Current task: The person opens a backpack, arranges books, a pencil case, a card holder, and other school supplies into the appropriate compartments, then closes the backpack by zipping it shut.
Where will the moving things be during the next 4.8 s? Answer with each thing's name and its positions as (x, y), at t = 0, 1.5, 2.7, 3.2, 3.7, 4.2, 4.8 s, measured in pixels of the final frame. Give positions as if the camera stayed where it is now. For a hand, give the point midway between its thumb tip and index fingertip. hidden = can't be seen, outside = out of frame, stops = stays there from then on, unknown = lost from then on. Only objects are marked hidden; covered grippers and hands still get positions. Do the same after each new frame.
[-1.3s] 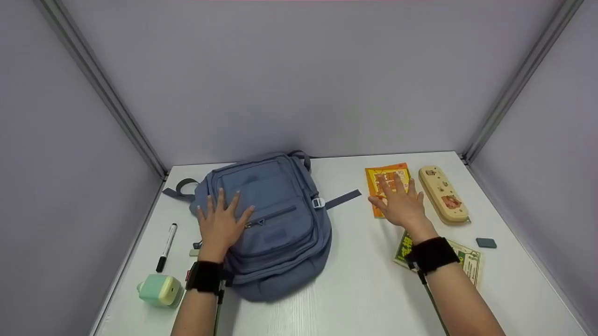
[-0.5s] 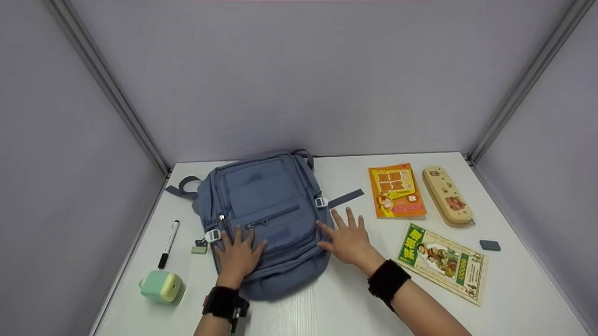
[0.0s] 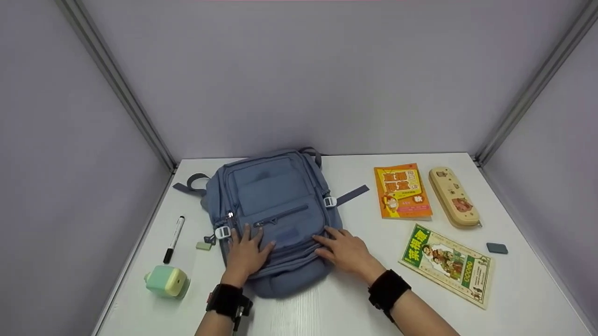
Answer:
blue backpack: (275, 219) (313, 218) stops
left hand: (266, 237) (289, 228) (249, 222) (252, 231) (253, 249) (247, 267) (276, 277)
right hand: (314, 244) (338, 252) stops

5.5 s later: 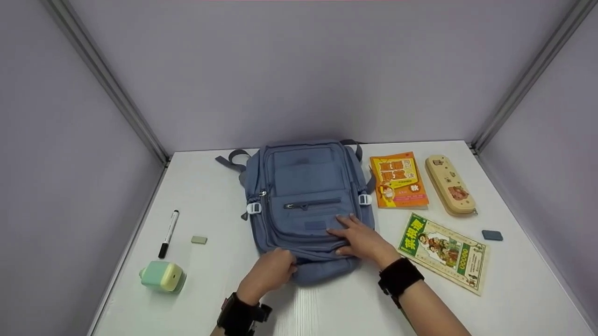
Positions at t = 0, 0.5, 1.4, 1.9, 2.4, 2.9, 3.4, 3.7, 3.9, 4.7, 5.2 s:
left hand: (290, 272) (293, 262) (289, 253) (287, 249) (286, 250) (318, 252) (318, 246) (317, 246) (315, 245) (309, 243) (306, 245)
right hand: (331, 243) (291, 267) (296, 259) (312, 263) (341, 261) (337, 260) (357, 255) (371, 247) (375, 241) (376, 213) (373, 207)

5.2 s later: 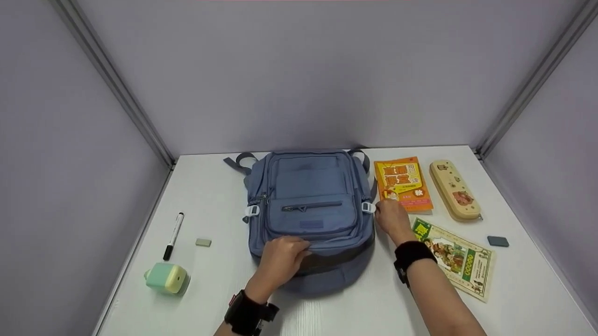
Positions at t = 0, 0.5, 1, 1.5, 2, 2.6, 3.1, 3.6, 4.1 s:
blue backpack: (308, 217) (308, 218) (308, 219) (311, 220) (313, 215) (304, 215) (298, 215) (297, 213) hidden
left hand: (310, 248) (311, 245) (311, 242) (308, 245) (294, 235) (279, 210) (260, 192) (256, 185) unknown
right hand: (377, 212) (354, 214) (324, 242) (335, 235) (345, 217) (341, 188) (357, 203) (418, 250) unknown

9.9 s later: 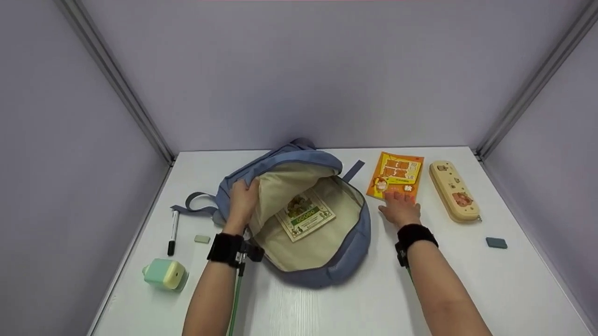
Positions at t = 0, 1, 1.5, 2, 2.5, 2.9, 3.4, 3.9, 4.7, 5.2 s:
orange book: (395, 178) (401, 208) (403, 222) (404, 222) (406, 223) (405, 223) (406, 222) (412, 219) (387, 212) (353, 224)
right hand: (383, 200) (402, 245) (415, 245) (426, 247) (429, 250) (430, 248) (429, 248) (444, 227) (421, 219) (385, 224)

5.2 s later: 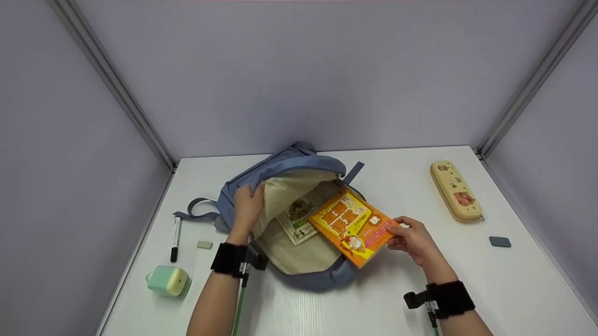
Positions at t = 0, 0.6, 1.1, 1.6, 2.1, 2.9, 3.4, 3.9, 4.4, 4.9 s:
orange book: (353, 227) (329, 225) (319, 225) (311, 221) (302, 220) (299, 231) (299, 231) hidden hidden hidden
left hand: (257, 190) (259, 190) (259, 190) (259, 190) (260, 190) (270, 196) (291, 232) (283, 227) (289, 227) unknown
right hand: (387, 225) (360, 229) (350, 230) (341, 221) (330, 219) (341, 211) (345, 212) (347, 214) (343, 229) unknown

